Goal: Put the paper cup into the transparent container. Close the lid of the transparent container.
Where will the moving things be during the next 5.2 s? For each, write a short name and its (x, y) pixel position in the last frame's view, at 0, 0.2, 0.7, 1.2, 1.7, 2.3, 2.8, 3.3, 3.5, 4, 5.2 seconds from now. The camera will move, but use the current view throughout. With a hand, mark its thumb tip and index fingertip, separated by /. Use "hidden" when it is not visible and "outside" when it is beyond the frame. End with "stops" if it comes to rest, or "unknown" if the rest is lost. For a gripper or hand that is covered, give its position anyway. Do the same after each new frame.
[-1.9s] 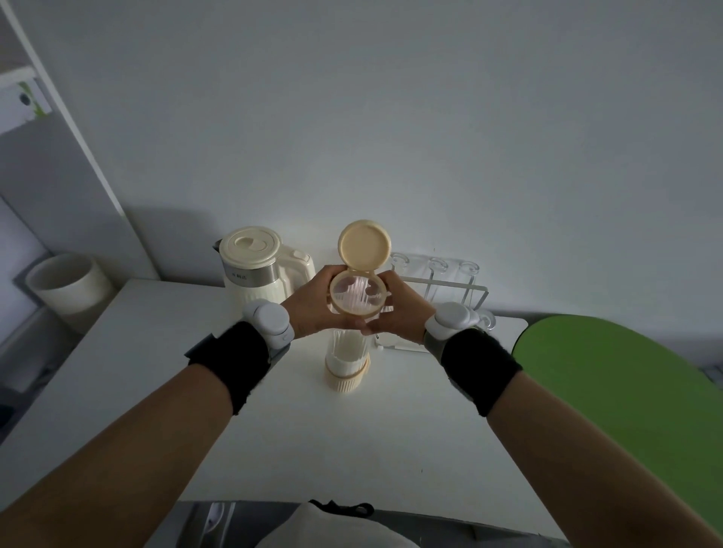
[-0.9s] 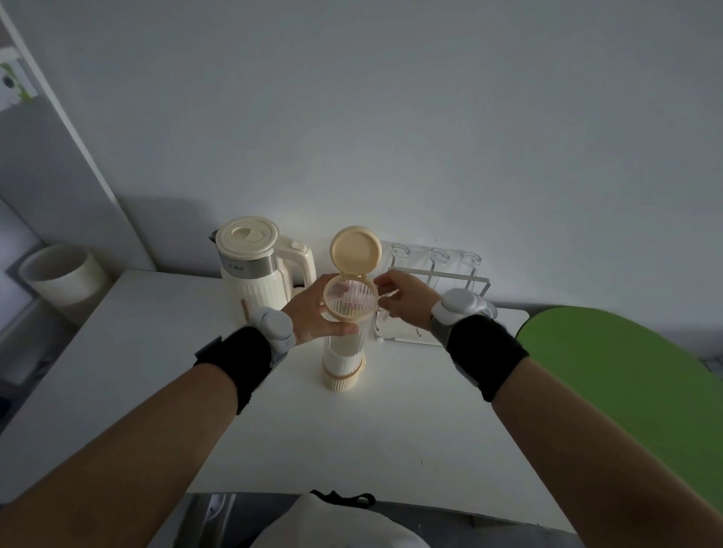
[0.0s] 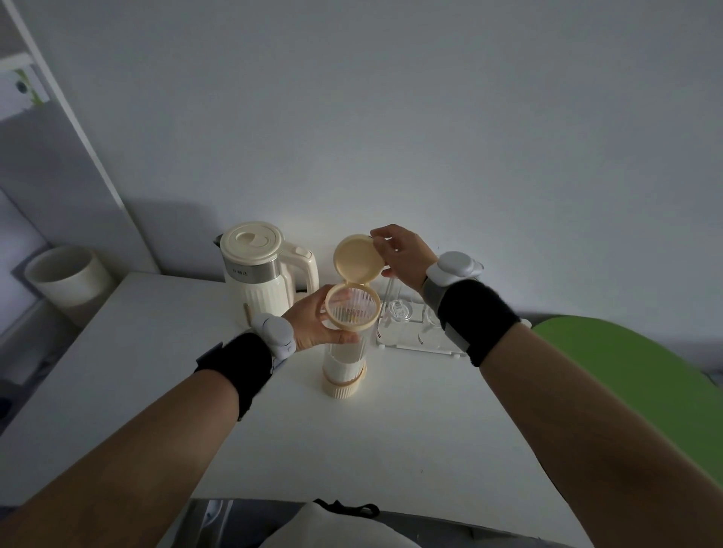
left hand: (360, 338)/(351, 297) (362, 338)/(351, 297) (360, 339)/(350, 297) (358, 340)/(351, 298) (354, 341)/(350, 299) (354, 340)/(350, 295) (352, 340)/(348, 297) (352, 341)/(348, 296) (353, 341)/(348, 296) (352, 341)/(348, 296) (352, 296)/(352, 293)
right hand: (378, 240)/(373, 236) (378, 242)/(371, 240) (378, 247)/(369, 242) (380, 259)/(376, 256) (374, 284)/(378, 278) (371, 311)/(377, 301) (370, 323)/(373, 310) (368, 325)/(371, 312) (367, 326)/(370, 314) (368, 326)/(373, 316) (361, 300)/(362, 289)

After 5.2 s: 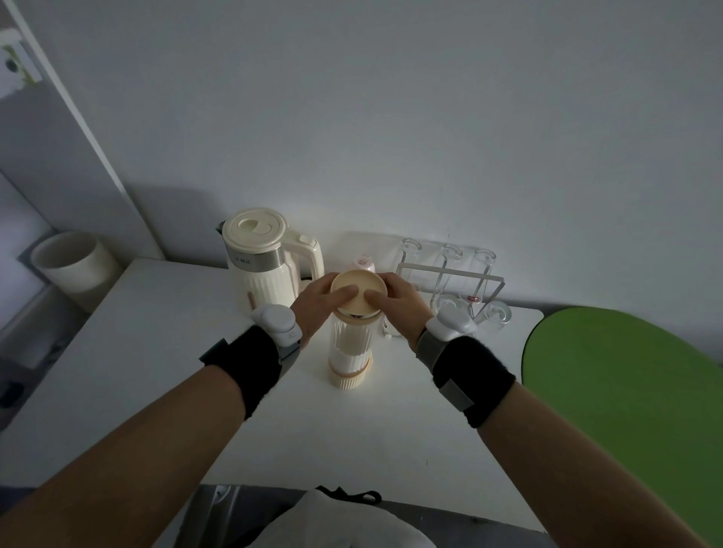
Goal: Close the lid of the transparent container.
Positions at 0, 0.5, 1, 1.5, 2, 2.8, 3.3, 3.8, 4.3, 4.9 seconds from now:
left hand: (357, 288)/(357, 284) (359, 290)/(360, 282) (358, 288)/(359, 280) (364, 295)/(361, 280) (364, 303)/(359, 281) (361, 293)/(359, 281) (351, 281)/(360, 283) (351, 280)/(359, 281) (358, 286)/(362, 282) (358, 304)/(360, 285)
right hand: (367, 292)/(368, 280) (366, 291)/(368, 280) (368, 292)/(368, 280) (368, 290)/(365, 282) (365, 292)/(364, 283) (366, 292)/(364, 281) (365, 284)/(364, 287) (363, 283)/(363, 285) (362, 288)/(362, 287) (356, 313)/(359, 288)

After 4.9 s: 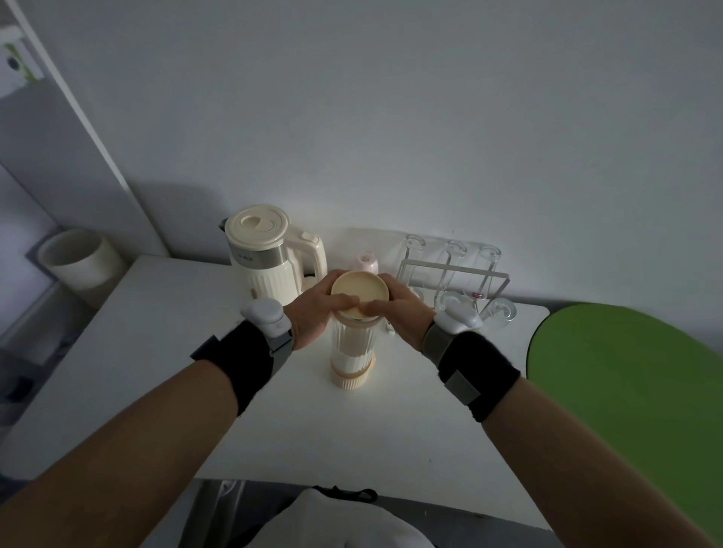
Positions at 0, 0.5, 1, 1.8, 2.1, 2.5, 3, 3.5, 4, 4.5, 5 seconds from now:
transparent ribbed cup container with beige hinged lid: (356, 332) (356, 335) (356, 335) (364, 350) (384, 344) (403, 346) (413, 340) (465, 357) (568, 347) (607, 313) (581, 268)
left hand: (361, 302)/(362, 283) (361, 298)/(362, 284) (356, 299)/(362, 282) (373, 304)/(365, 303) (378, 287)/(374, 301) (385, 330)/(387, 307) (429, 349)/(419, 294) (481, 358)/(459, 298) (584, 344)/(557, 285) (630, 310)/(592, 261) (595, 269)/(562, 228)
right hand: (359, 311)/(362, 286) (359, 306)/(365, 284) (356, 317)/(371, 294) (368, 354)/(375, 309) (391, 342)/(402, 304) (407, 331)/(416, 296) (408, 338)/(438, 293) (462, 351)/(479, 305) (575, 337)/(567, 290) (619, 303)/(600, 269) (591, 264)/(588, 231)

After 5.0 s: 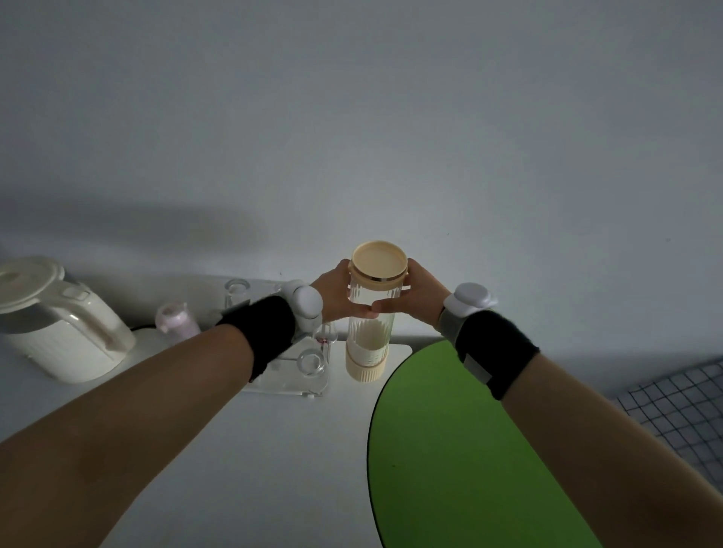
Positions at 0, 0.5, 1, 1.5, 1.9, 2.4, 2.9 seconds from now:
transparent ribbed cup container with beige hinged lid: (372, 313) (367, 305) (369, 298) (368, 310) (365, 316) stops
left hand: (380, 314)/(360, 268) (375, 306)/(353, 272) (376, 300)/(356, 263) (374, 312)/(355, 275) (372, 320)/(351, 284) stops
right hand: (369, 310)/(386, 271) (368, 307)/(382, 271) (370, 298)/(384, 263) (369, 311)/(383, 277) (366, 321)/(380, 286) (370, 321)/(385, 289) (369, 322)/(385, 290)

